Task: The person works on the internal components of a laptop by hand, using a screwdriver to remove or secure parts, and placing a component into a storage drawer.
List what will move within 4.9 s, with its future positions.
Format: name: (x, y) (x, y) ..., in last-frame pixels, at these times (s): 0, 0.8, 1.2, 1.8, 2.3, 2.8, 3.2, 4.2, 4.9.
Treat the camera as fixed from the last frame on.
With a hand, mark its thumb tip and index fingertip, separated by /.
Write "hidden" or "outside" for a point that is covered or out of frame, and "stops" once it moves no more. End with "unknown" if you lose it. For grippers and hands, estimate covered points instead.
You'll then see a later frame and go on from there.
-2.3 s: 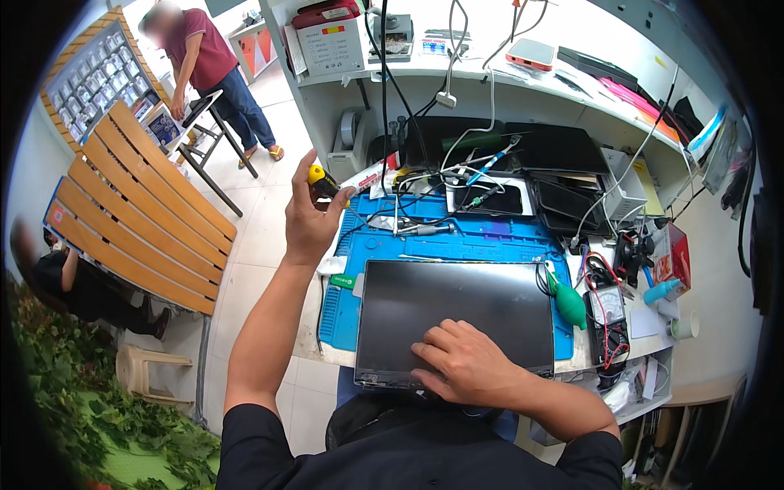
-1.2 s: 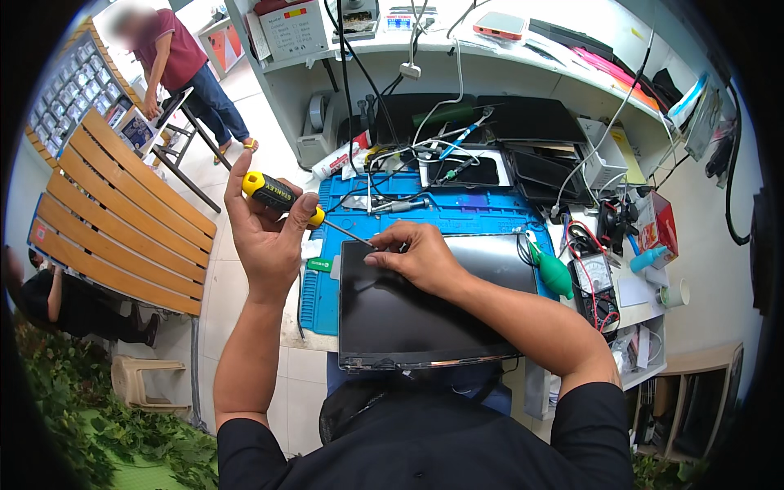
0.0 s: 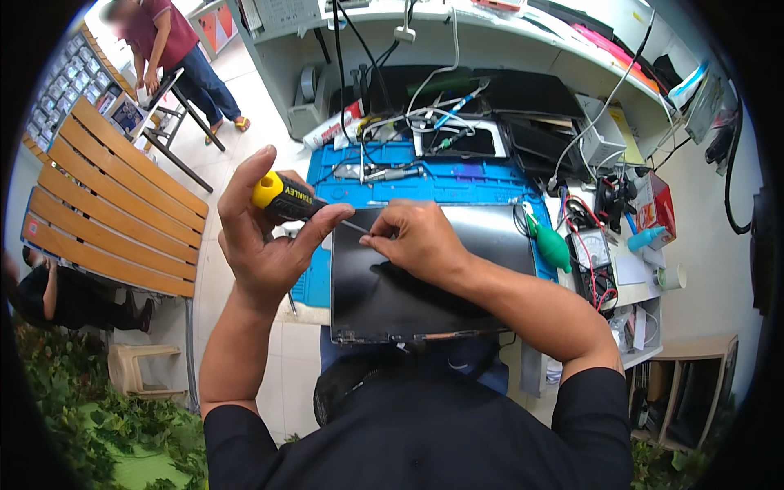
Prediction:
yellow and black screwdriver: (306, 207) (278, 315) (302, 323) (312, 325) (323, 346) hidden hidden hidden hidden
left hand: (341, 215)/(270, 151) (315, 319)/(235, 262) (328, 324)/(261, 276) (348, 336)/(286, 289) (346, 357)/(339, 329) (334, 357)/(360, 332) (350, 347)/(361, 318) (347, 340)/(355, 308) (325, 345)/(338, 318)
right hand: (365, 242)/(377, 236) (380, 409)/(379, 384) (365, 365)/(357, 342) (359, 375)/(351, 345) (361, 369)/(347, 346) (366, 345)/(349, 350) (378, 336)/(362, 339) (360, 362)/(346, 346) (362, 362)/(347, 345)

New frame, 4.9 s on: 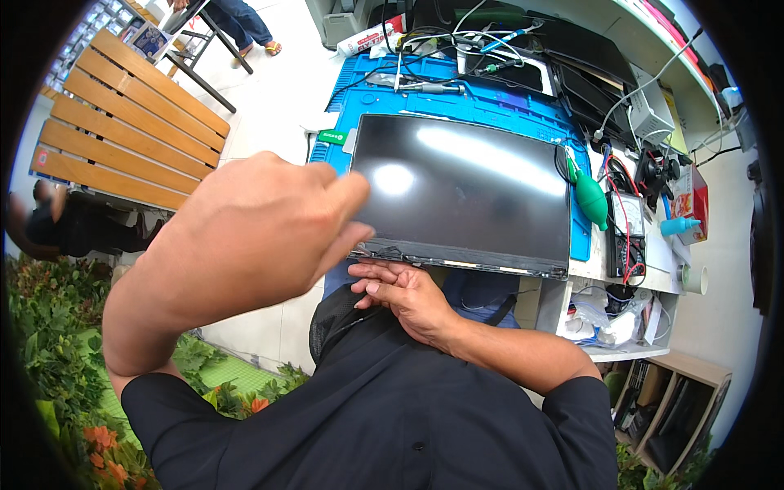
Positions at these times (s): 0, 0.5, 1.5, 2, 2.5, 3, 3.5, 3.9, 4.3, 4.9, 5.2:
yellow and black screwdriver: hidden hidden (303, 38) (308, 45) (272, 76) (277, 203) (302, 208) (298, 199) (306, 203) (321, 253) (348, 244)
left hand: (326, 248)/(347, 215) (349, 266)/(364, 246) (321, 41)/(272, 6) (327, 49)/(281, 17) (292, 74)/(229, 38) (303, 213)/(215, 142) (329, 228)/(259, 148) (326, 218)/(252, 138) (333, 223)/(265, 143) (346, 279)/(341, 221) (326, 251)/(368, 209)
right hand: (367, 285)/(354, 263) (367, 288)/(353, 266) (357, 306)/(342, 301) (353, 320)/(341, 311) (351, 320)/(342, 289) (356, 310)/(351, 263) (357, 310)/(351, 262) (357, 310)/(354, 264) (357, 311)/(354, 263) (363, 298)/(351, 270) (363, 302)/(350, 262)

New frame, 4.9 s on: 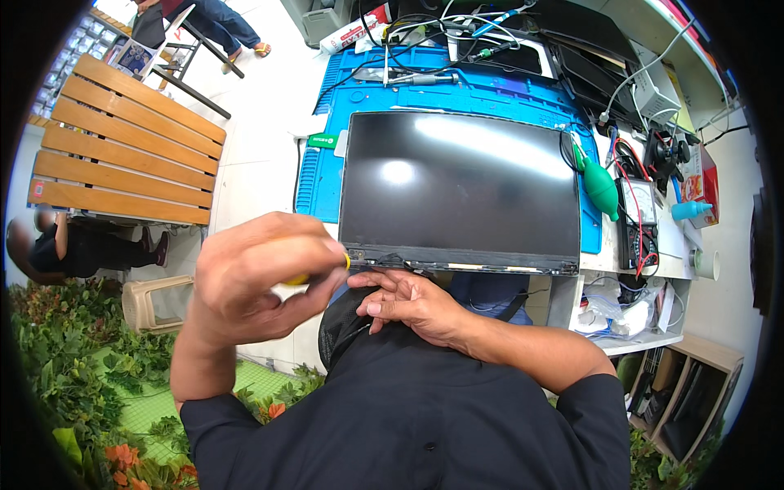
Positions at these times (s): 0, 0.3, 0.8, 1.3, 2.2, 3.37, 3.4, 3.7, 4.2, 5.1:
yellow and black screwdriver: (316, 273) (343, 263) (339, 252) (339, 258) hidden (275, 226) (267, 219) (231, 156) (282, 34) (279, 39)
left hand: (346, 295)/(331, 244) (321, 270)/(361, 225) (327, 259)/(363, 212) (342, 255)/(382, 208) (344, 271)/(381, 224) (316, 241)/(228, 146) (305, 229)/(205, 132) (263, 157)/(165, 96) (306, 28)/(252, 1) (303, 33)/(245, 4)
right hand: (368, 305)/(355, 275) (368, 310)/(354, 268) (369, 311)/(353, 271) (369, 311)/(355, 273) (369, 311)/(355, 273) (373, 306)/(358, 274) (373, 305)/(358, 274) (365, 325)/(350, 288) (370, 336)/(357, 314) (382, 347)/(359, 325)

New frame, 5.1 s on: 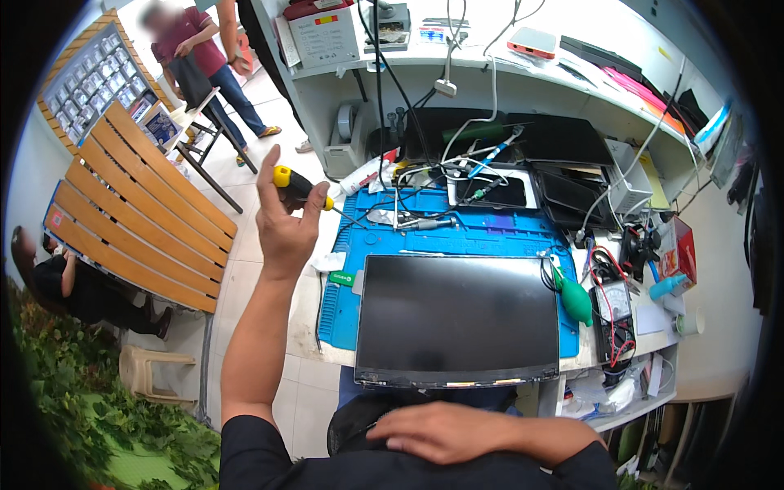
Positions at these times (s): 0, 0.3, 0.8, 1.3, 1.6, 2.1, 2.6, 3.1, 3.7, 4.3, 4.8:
yellow and black screwdriver: (306, 190) (315, 219) (348, 249) (335, 270) (328, 278) (326, 288) (338, 317) (315, 345) (312, 368) (334, 387) (332, 376)
tiny black screw: hidden (408, 275) (439, 313) (444, 328) (451, 338) (458, 337) (472, 332) (441, 373) (370, 380) hidden hidden
left hand: (326, 186)/(277, 147) (329, 206)/(274, 158) (362, 239)/(305, 177) (345, 259)/(276, 187) (327, 269)/(258, 193) (315, 276)/(253, 211) (319, 331)/(247, 261) (297, 367)/(217, 267) (336, 372)/(273, 333) (351, 392)/(320, 370) (337, 388)/(350, 337)
right hand: (393, 448)/(373, 431) (429, 307)/(427, 287) (431, 318)/(429, 311) (441, 327)/(439, 321) (446, 341)/(447, 329) (452, 343)/(454, 329) (471, 334)/(467, 326) (438, 377)/(436, 361) (367, 433)/(361, 399) (372, 426)/(360, 385) (373, 422)/(357, 382)

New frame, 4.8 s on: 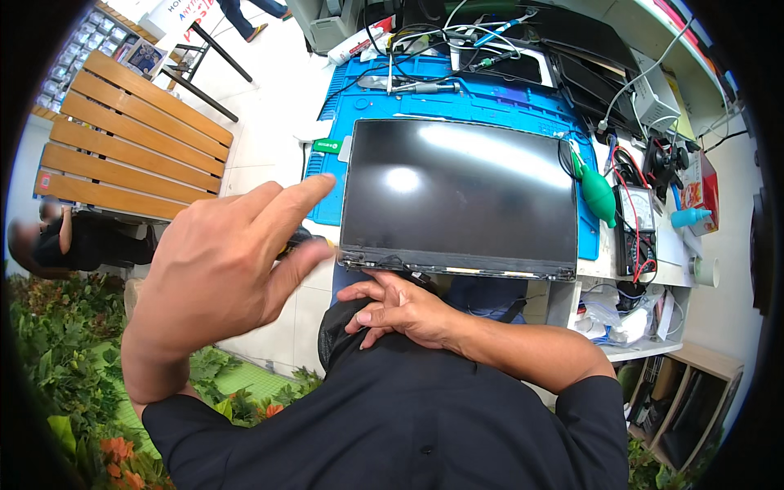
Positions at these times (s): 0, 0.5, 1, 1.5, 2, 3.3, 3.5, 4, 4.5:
yellow and black screwdriver: (298, 241) (328, 260) (319, 252) (306, 245) (312, 227) (326, 249) (328, 252) (258, 133) (448, 82)
left hand: (305, 260)/(320, 187) (318, 265)/(350, 209) (293, 261)/(342, 209) (296, 252)/(322, 206) (332, 268)/(359, 231) (324, 262)/(347, 225) (326, 261)/(343, 230) (256, 156)/(263, 114) (448, 95)/(446, 74)
right hand: (359, 316)/(345, 269) (360, 320)/(346, 272) (363, 317)/(348, 267) (364, 313)/(348, 266) (364, 314)/(348, 267) (366, 313)/(351, 266) (366, 312)/(350, 267) (367, 304)/(353, 271) (367, 341)/(361, 307)

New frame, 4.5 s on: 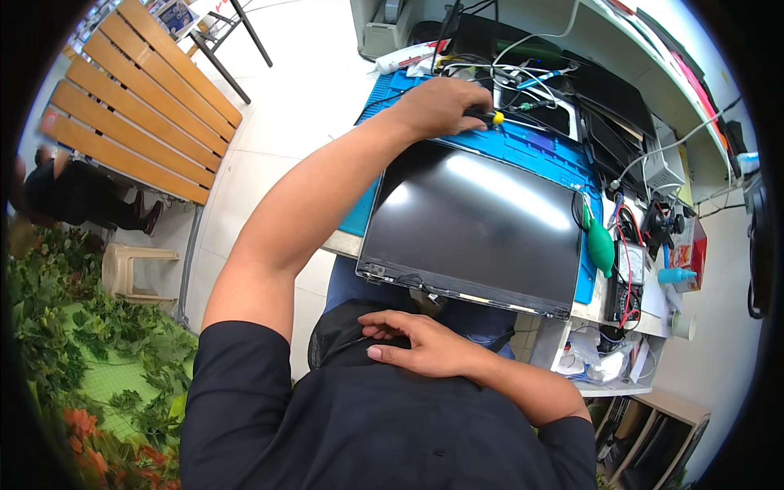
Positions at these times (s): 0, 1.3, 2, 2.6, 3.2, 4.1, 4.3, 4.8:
black display cable: (410, 280) (410, 280) (425, 291) (416, 303) (403, 250) (387, 254) (385, 254) (374, 254)
left hand: (484, 128)/(486, 108) (396, 259)/(434, 241) (408, 287)/(418, 277) (399, 302)/(408, 294) (387, 267)/(396, 257) (381, 269)/(419, 243) (376, 269)/(418, 241) (370, 268)/(418, 229)
right hand: (370, 352)/(364, 318) (422, 295)/(426, 282) (439, 312)/(448, 298) (427, 320)/(430, 314) (431, 300)/(436, 277) (418, 297)/(404, 281) (420, 298)/(401, 279) (421, 301)/(396, 277)

